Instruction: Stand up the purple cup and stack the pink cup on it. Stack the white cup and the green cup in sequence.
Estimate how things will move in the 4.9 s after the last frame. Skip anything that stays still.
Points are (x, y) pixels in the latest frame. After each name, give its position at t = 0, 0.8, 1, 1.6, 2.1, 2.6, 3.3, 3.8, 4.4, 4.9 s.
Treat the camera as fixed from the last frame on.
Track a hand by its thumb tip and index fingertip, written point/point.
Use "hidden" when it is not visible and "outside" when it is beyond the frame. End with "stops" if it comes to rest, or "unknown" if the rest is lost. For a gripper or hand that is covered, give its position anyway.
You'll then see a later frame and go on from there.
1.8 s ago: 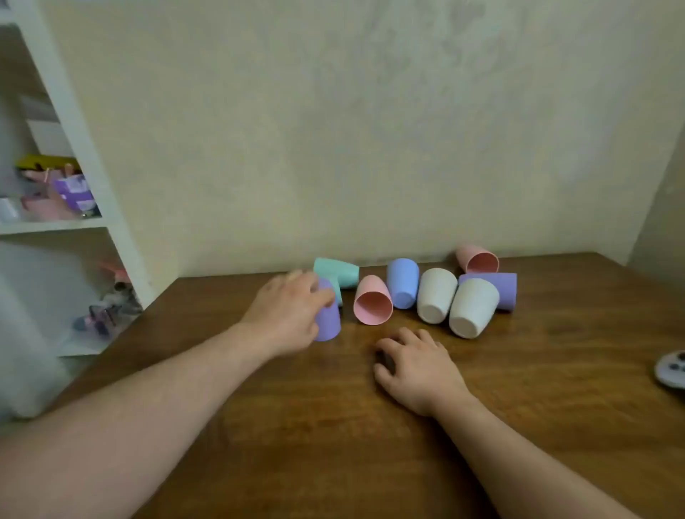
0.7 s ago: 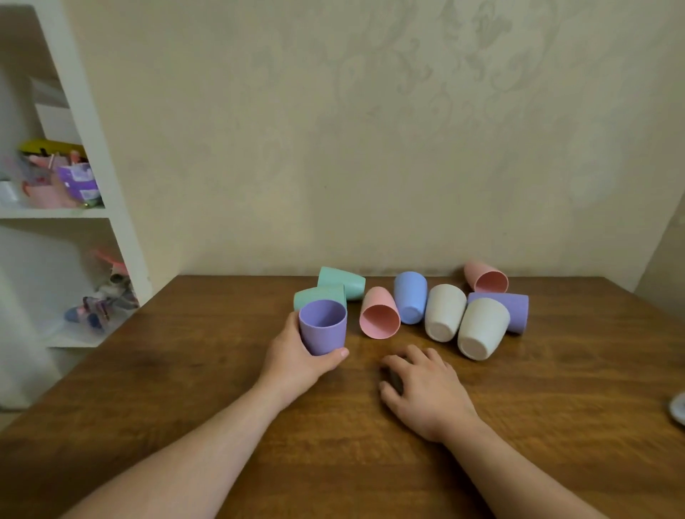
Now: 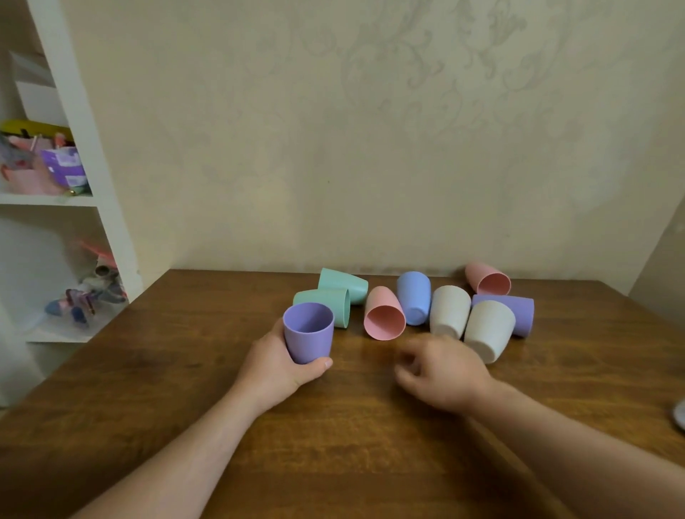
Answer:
purple plastic cup: (308, 333) (313, 326) (314, 329) (318, 336) (310, 348) (364, 352) (394, 355) (377, 361) (371, 364) (366, 364)
pink plastic cup: (384, 314) (372, 321) (378, 330) (372, 270) (327, 311) (366, 316) (396, 317) (379, 323) (373, 323) (362, 332)
white plastic cup: (489, 330) (489, 330) (489, 330) (489, 330) (489, 330) (489, 330) (494, 328) (499, 347) (422, 240) (381, 295)
left hand: (330, 361)/(303, 321) (335, 347)/(308, 318) (336, 351)/(308, 320) (337, 365)/(308, 319) (334, 363)/(310, 316) (389, 371)/(353, 329) (420, 375)/(383, 332) (400, 388)/(375, 337) (398, 385)/(368, 339) (394, 384)/(370, 349)
right hand: (395, 369)/(396, 364) (391, 342)/(366, 300) (374, 337)/(379, 291) (355, 267)/(376, 248) (306, 333)/(329, 302) (470, 326)/(470, 288) (476, 337)/(518, 307) (475, 371)/(526, 314) (406, 247)/(451, 204) (356, 314)/(393, 266)

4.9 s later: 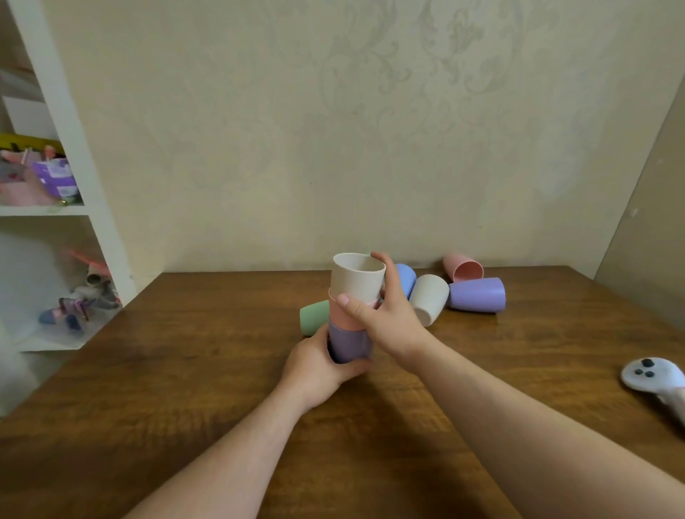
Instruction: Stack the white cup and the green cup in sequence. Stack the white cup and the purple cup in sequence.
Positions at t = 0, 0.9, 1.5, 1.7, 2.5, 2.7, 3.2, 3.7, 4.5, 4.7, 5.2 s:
purple plastic cup: (349, 345) (397, 335) (397, 336) (397, 335) (397, 336) (397, 335) (396, 336) (357, 331) (347, 325) (345, 325) (339, 324)
pink plastic cup: (345, 317) (399, 311) (398, 311) (398, 310) (398, 310) (398, 311) (400, 313) (357, 309) (347, 301) (346, 301) (339, 300)
white plastic cup: (358, 280) (408, 278) (409, 276) (409, 276) (407, 276) (408, 276) (418, 288) (361, 282) (349, 272) (348, 271) (340, 272)
green plastic cup: (316, 318) (344, 307) (343, 313) (331, 300) (344, 215) (408, 191) (410, 248) (362, 248) (349, 241) (348, 241) (341, 241)
left hand: (374, 360)/(353, 332) (343, 316)/(337, 286) (342, 336)/(345, 281) (341, 328)/(309, 267) (363, 232)/(338, 215) (426, 211)/(398, 193) (424, 276)/(407, 255) (374, 351)/(357, 318) (370, 329)/(335, 301) (370, 329)/(334, 300) (364, 329)/(327, 302)
right hand: (336, 298)/(369, 255) (376, 342)/(400, 310) (377, 341)/(403, 310) (377, 340)/(404, 308) (376, 340)/(403, 309) (376, 341)/(404, 309) (376, 341)/(401, 310) (340, 361)/(362, 315) (409, 297)/(445, 290) (408, 310)/(457, 292) (404, 305)/(429, 300)

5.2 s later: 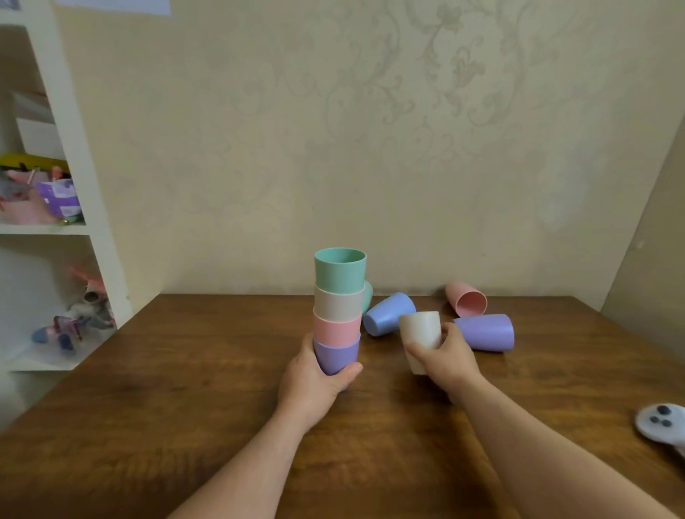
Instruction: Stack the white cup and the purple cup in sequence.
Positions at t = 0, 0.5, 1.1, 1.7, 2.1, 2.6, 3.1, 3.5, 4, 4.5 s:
green plastic cup: (340, 272) (339, 276) (334, 285) (338, 280) (335, 279) (336, 280) (337, 282) (339, 285) (333, 286) (334, 286)
white plastic cup: (421, 338) (432, 329) (346, 244) (344, 245) (342, 244) (342, 246) (342, 247) (345, 249) (320, 255) (330, 255)
purple plastic cup: (485, 333) (485, 333) (485, 333) (485, 333) (498, 398) (489, 359) (445, 361) (403, 174) (321, 210) (333, 214)
left hand: (362, 364)/(325, 333) (363, 374)/(327, 337) (361, 377)/(333, 339) (360, 376)/(329, 341) (359, 377)/(326, 341) (358, 378)/(325, 341) (357, 378)/(324, 342) (360, 379)/(330, 342) stops
right hand: (404, 338)/(431, 333) (413, 336)/(439, 314) (326, 266)/(357, 219) (443, 362)/(447, 307) (490, 423)/(495, 366) (460, 351)/(505, 301) (418, 356)/(443, 330) (394, 149)/(418, 148) (301, 221)/(327, 198) (341, 245)/(370, 206)

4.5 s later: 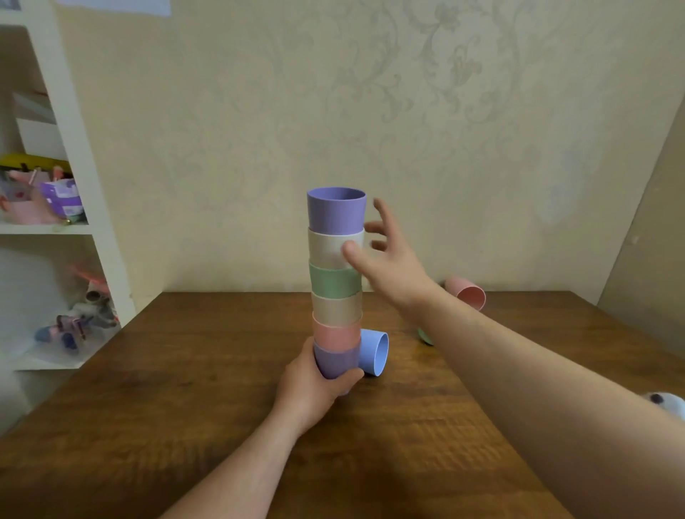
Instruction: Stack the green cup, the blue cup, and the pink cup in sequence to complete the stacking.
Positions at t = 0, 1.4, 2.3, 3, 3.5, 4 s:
purple plastic cup: (336, 363) (346, 361) (344, 363) (346, 359) (344, 333) (345, 339)
pink plastic cup: (336, 337) (345, 333) (345, 333) (352, 330) (353, 308) (353, 314)
white plastic cup: (336, 310) (345, 306) (344, 307) (357, 311) (360, 292) (358, 298)
green plastic cup: (336, 282) (343, 279) (344, 281) (345, 277) (347, 261) (343, 269)
white plastic cup: (333, 251) (343, 248) (343, 251) (345, 247) (350, 233) (344, 241)
purple plastic cup: (336, 212) (350, 210) (338, 215) (346, 207) (359, 196) (350, 201)
green plastic cup: (424, 336) (456, 347) (359, 149) (359, 161) (362, 168) (353, 168)
blue plastic cup: (372, 352) (372, 352) (372, 352) (372, 352) (384, 302) (408, 307)
left hand: (361, 372)/(334, 340) (372, 376)/(334, 335) (371, 378)/(334, 333) (374, 293)/(349, 270) (370, 272)/(347, 259) (368, 280)/(345, 259)
right hand: (344, 241)/(372, 203) (430, 358)/(453, 320) (323, 182)/(361, 150) (335, 193)/(358, 163) (382, 314)/(395, 275) (397, 316)/(416, 275)

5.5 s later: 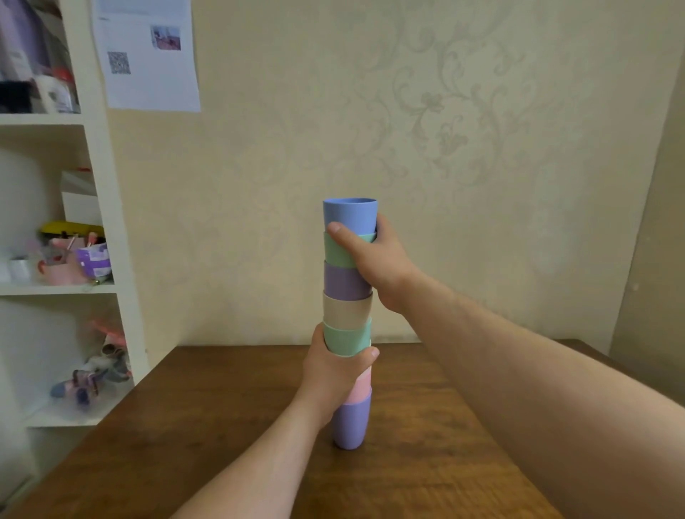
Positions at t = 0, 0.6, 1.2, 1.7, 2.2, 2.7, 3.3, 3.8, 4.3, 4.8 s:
purple plastic cup: (351, 422) (376, 396) (393, 380) (386, 393) (367, 430) (367, 432) (366, 435) (366, 406) (361, 366) (358, 356)
pink plastic cup: (361, 388) (384, 368) (401, 356) (393, 367) (376, 397) (377, 398) (377, 406) (365, 382) (359, 347) (357, 338)
white plastic cup: (364, 367) hidden hidden hidden hidden hidden (363, 370) (364, 358) (358, 327) (356, 320)
green plastic cup: (347, 340) (370, 324) (388, 317) (380, 324) (362, 345) (362, 347) (363, 347) (363, 335) (357, 308) (354, 300)
white plastic cup: (347, 312) (369, 300) (387, 294) (379, 301) (361, 318) (362, 319) (362, 319) (363, 309) (356, 287) (353, 280)
purple plastic cup: (346, 282) (368, 273) (387, 269) (377, 276) (360, 289) (361, 291) (359, 289) (362, 280) (355, 263) (353, 258)
green plastic cup: (339, 253) (368, 245) (386, 240) (376, 248) (359, 256) (359, 258) (363, 256) (362, 250) (354, 237) (353, 233)
blue plastic cup: (351, 216) (369, 213) (386, 211) (377, 216) (359, 220) (358, 220) (365, 223) (363, 217) (355, 210) (353, 207)
pink plastic cup: hidden hidden (460, 339) (455, 357) (444, 401) (398, 130) (365, 185) (362, 181) (354, 182) (352, 179)
left hand: (374, 349)/(344, 326) (397, 336)/(369, 316) (412, 326)/(386, 308) (407, 336)/(379, 315) (394, 358)/(361, 333) (394, 362)/(360, 336) (396, 383)/(360, 345) (381, 435)/(358, 382) (370, 386)/(350, 352) (364, 379)/(351, 352)
right hand: (329, 228)/(344, 220) (448, 323)/(461, 315) (445, 361)/(452, 338) (449, 353)/(465, 321) (433, 400)/(453, 370) (389, 96)/(410, 105) (351, 251)/(367, 224) (356, 418)/(375, 369) (351, 374)/(368, 336) (348, 366)/(367, 332)

